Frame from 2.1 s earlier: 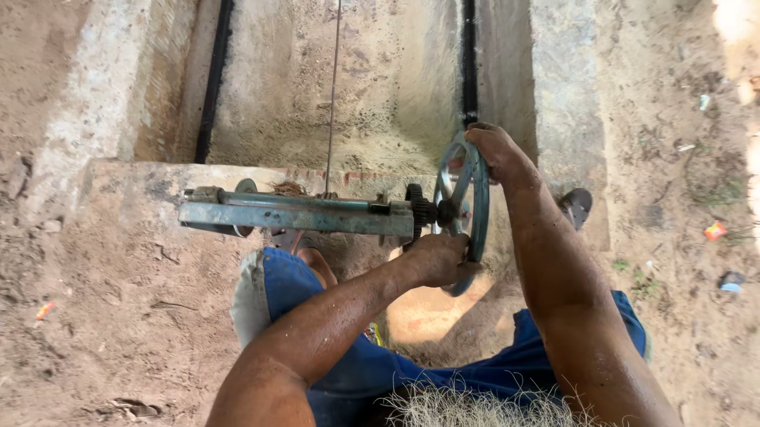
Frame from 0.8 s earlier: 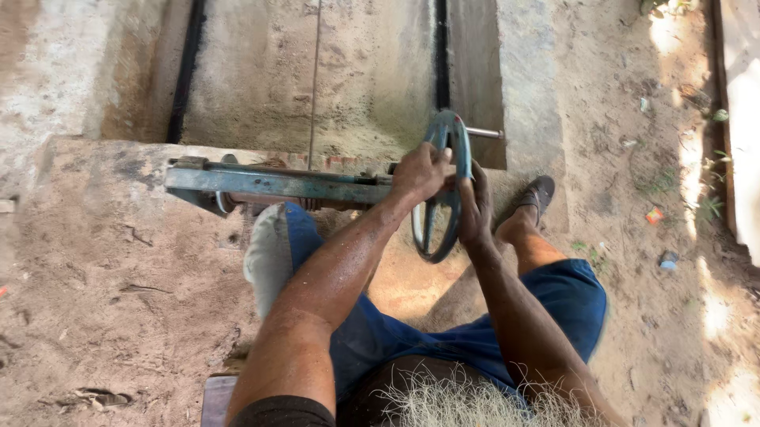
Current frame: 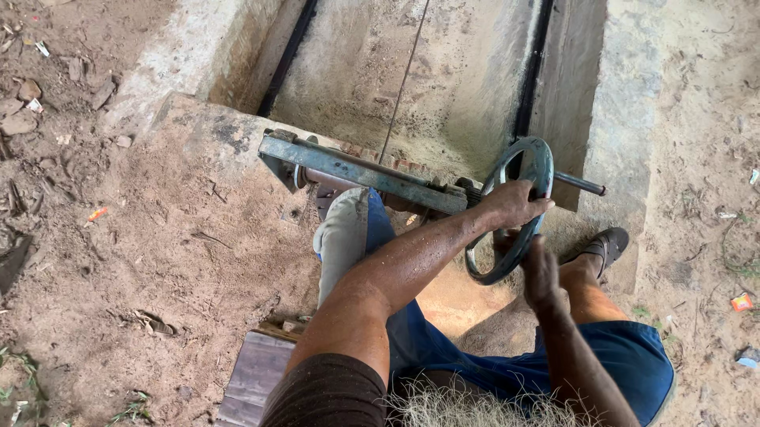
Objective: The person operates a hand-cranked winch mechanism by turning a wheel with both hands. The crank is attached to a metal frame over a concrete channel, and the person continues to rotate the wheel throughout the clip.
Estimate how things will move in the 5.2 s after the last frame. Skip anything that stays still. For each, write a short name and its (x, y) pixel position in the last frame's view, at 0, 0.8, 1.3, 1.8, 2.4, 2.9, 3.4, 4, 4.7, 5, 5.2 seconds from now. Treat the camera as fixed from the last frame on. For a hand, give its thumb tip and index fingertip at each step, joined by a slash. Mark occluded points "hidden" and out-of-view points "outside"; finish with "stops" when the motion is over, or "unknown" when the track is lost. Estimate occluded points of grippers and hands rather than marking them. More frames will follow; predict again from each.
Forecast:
blue metal hand wheel: (509, 210) (504, 220) (499, 223) (501, 222) (500, 221) (496, 223) stops
left hand: (554, 204)/(540, 210) (517, 273)/(504, 257) (495, 296)/(490, 283) (500, 218)/(490, 215) (534, 221)/(515, 228) (514, 261)/(501, 261) (478, 311)/(465, 297) (489, 230)/(479, 228) (528, 239)/(513, 237) (527, 244)/(511, 243) (517, 267)/(500, 264)
right hand: (541, 234)/(519, 237) (535, 156)/(529, 167) (518, 181)/(522, 189) (504, 234)/(512, 234) (451, 285)/(453, 275) (539, 208)/(527, 211) (505, 186)/(516, 184) (495, 239)/(507, 237) (487, 266)/(487, 256) (564, 244)/(526, 240) (565, 201)/(543, 207)

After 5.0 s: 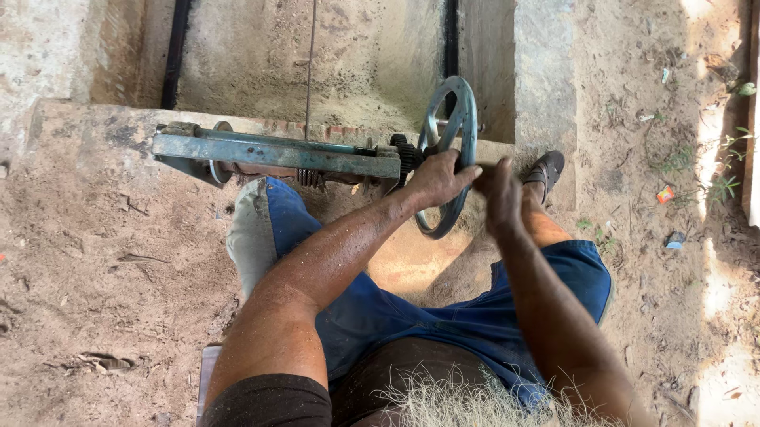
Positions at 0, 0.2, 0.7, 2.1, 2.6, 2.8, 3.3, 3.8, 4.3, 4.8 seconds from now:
left hand: (477, 168)/(462, 171) (473, 193)/(457, 195) (454, 235)/(442, 228) (470, 169)/(459, 173) (455, 224)/(445, 214) (452, 235)/(442, 225) (435, 191)/(433, 189) (455, 154)/(442, 154) (472, 162)/(458, 158) (454, 194)/(445, 181)
right hand: (510, 159)/(475, 165) (502, 116)/(484, 128) (447, 114)/(448, 121) (487, 166)/(473, 180) (465, 92)/(476, 89) (453, 110)/(456, 116) (454, 153)/(465, 152) (429, 219)/(437, 218) (419, 223)/(425, 215) (465, 142)/(461, 146)

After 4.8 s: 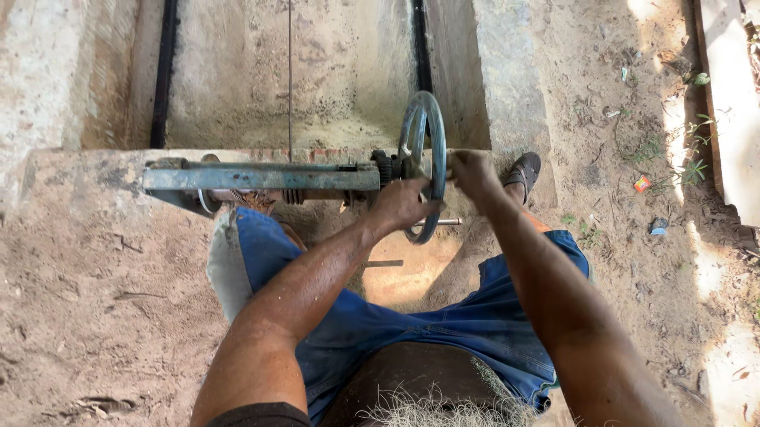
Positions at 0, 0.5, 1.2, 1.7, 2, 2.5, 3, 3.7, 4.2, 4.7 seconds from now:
blue metal hand wheel: (422, 167) (417, 173) (412, 176) (410, 175) (409, 175) (409, 176) (417, 176) (423, 171) (426, 160) (418, 170)
left hand: (442, 208)/(433, 197) (414, 244)/(421, 224) (404, 166)/(397, 161) (425, 162)/(413, 163) (433, 177)/(419, 180) (432, 195)/(418, 196) (432, 244)/(418, 242) (415, 191)/(408, 195) (439, 151)/(423, 157) (445, 185)/(435, 190)
right hand: (447, 157)/(444, 162) (417, 133)/(425, 143) (408, 204)/(420, 192) (397, 222)/(403, 220) (389, 241)/(396, 240) (428, 182)/(429, 190) (415, 120)/(426, 119) (430, 167)/(444, 146) (425, 203)/(432, 198) (418, 252)/(422, 232)

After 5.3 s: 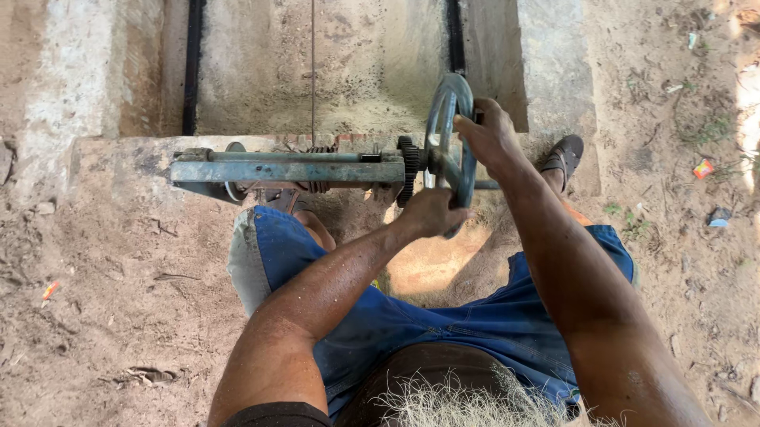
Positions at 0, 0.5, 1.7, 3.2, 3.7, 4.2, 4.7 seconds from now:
blue metal hand wheel: (450, 157) (453, 156) (454, 145) (463, 140) (455, 147) stops
left hand: (471, 215)/(455, 218) (451, 237)/(441, 231) (483, 160)/(469, 168) (446, 195)/(441, 192) (471, 141)/(456, 150) (477, 161)/(463, 168) (480, 177)/(465, 185)
right hand: (460, 121)/(475, 105) (457, 116)/(469, 113) (433, 235)/(438, 216) (468, 138)/(481, 123) (455, 191)/(453, 185) (477, 182)/(448, 194) (509, 98)/(492, 113)

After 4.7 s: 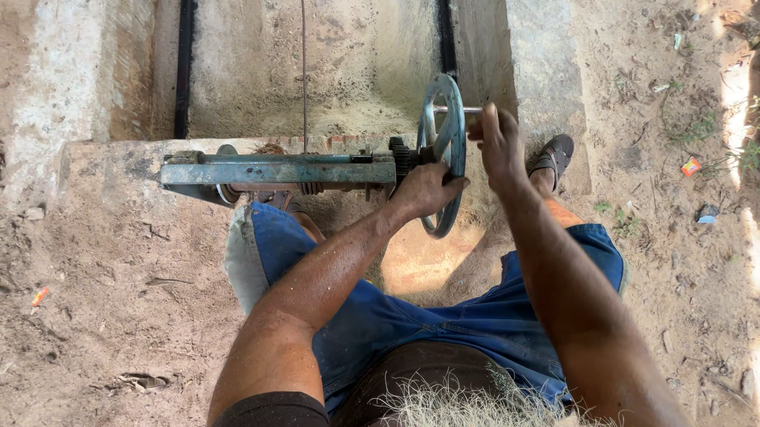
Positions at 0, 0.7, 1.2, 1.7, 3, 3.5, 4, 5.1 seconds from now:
blue metal hand wheel: (441, 155) (438, 167) (438, 167) (437, 164) (435, 162) (430, 169) (433, 170) (431, 163)
left hand: (467, 182)/(453, 190) (457, 227)/(439, 229) (437, 239)/(427, 235) (440, 166)/(432, 176) (457, 212)/(442, 211) (433, 252)/(422, 247) (419, 201)/(415, 201) (453, 194)/(444, 195)
right hand: (493, 109)/(478, 122) (438, 110)/(449, 116) (446, 146)/(460, 132) (440, 189)/(454, 172) (445, 124)/(460, 130) (429, 118)/(439, 122) (437, 153)/(452, 140) (422, 227)/(426, 221)

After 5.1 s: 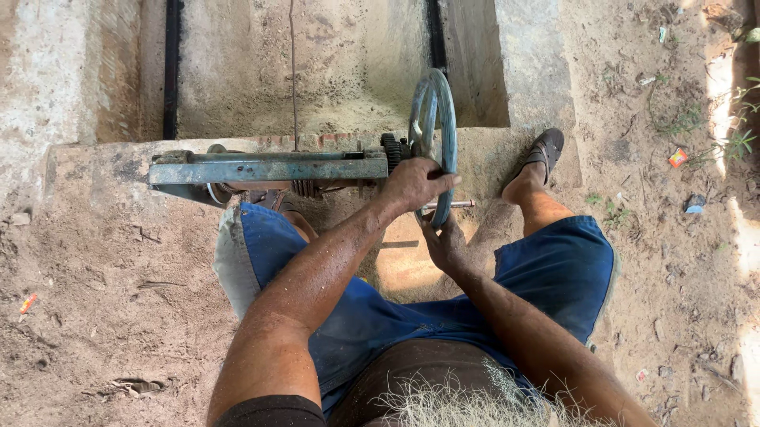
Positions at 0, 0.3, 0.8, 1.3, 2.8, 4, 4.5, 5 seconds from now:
left hand: (457, 182)/(446, 184) (457, 193)/(444, 191) (455, 206)/(437, 206) (429, 211)/(428, 205) (454, 194)/(439, 193) (425, 161)/(422, 166) (456, 166)/(444, 169) (455, 167)/(444, 173)
right hand: (423, 220)/(427, 213) (444, 215)/(444, 207) (434, 102)/(446, 95) (441, 149)/(452, 135) (463, 183)/(459, 180) (432, 182)/(444, 165) (428, 203)/(442, 179) (462, 184)/(452, 174)

